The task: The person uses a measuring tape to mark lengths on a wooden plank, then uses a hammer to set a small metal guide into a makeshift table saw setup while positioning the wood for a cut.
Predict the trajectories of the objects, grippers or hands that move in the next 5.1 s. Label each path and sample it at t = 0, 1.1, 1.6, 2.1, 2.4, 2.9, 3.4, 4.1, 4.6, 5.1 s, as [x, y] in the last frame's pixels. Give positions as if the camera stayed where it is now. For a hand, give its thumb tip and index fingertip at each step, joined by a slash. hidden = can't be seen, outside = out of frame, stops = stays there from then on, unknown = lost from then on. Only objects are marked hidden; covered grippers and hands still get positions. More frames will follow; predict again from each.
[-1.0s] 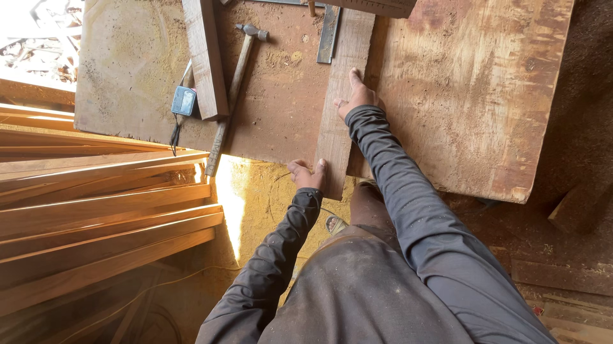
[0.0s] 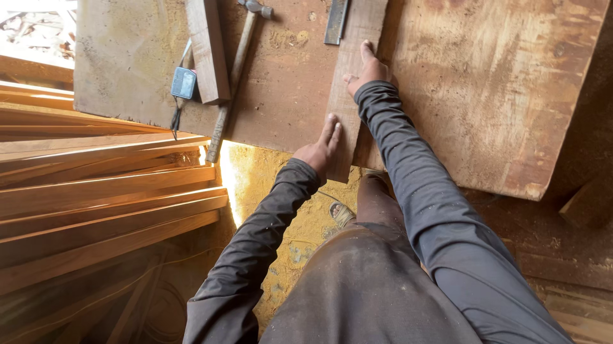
long flat wooden plank: [351, 78] [352, 67] [354, 63] [354, 68] [356, 58] [357, 48] [357, 45] [358, 38] [359, 33] [356, 28]
left hand: [315, 162]/[337, 120] [316, 157]/[340, 107] [320, 152]/[342, 98] [317, 133]/[342, 93] [325, 120]/[343, 86] [322, 138]/[343, 84] [323, 139]/[345, 76] [325, 131]/[347, 66] [326, 120]/[350, 54] [327, 107]/[349, 40]
right hand: [347, 78]/[371, 40] [349, 63]/[375, 26] [352, 54]/[378, 15] [352, 47]/[378, 11] [350, 87]/[367, 54] [352, 85]/[366, 56] [353, 79]/[367, 50] [354, 68]/[369, 40] [355, 57]/[370, 29] [356, 44]/[372, 18]

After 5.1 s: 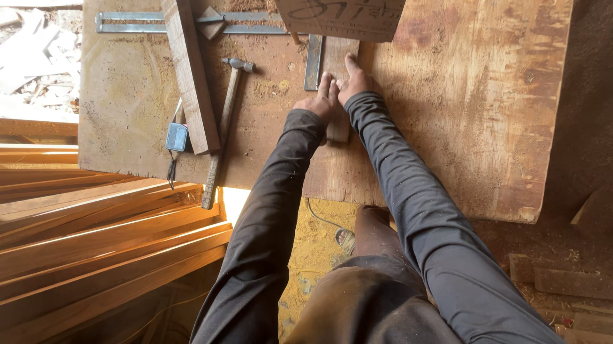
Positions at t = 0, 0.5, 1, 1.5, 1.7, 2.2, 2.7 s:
left hand: [317, 144]/[332, 80] [317, 139]/[333, 72] [319, 135]/[334, 67] [322, 119]/[327, 89] [317, 116]/[330, 84] [321, 109]/[326, 73] [321, 102]/[324, 62]
right hand: [339, 81]/[352, 54] [332, 140]/[356, 102] [338, 134]/[354, 97] [342, 127]/[354, 89] [341, 125]/[355, 86] [339, 116]/[354, 76] [341, 107]/[353, 68]

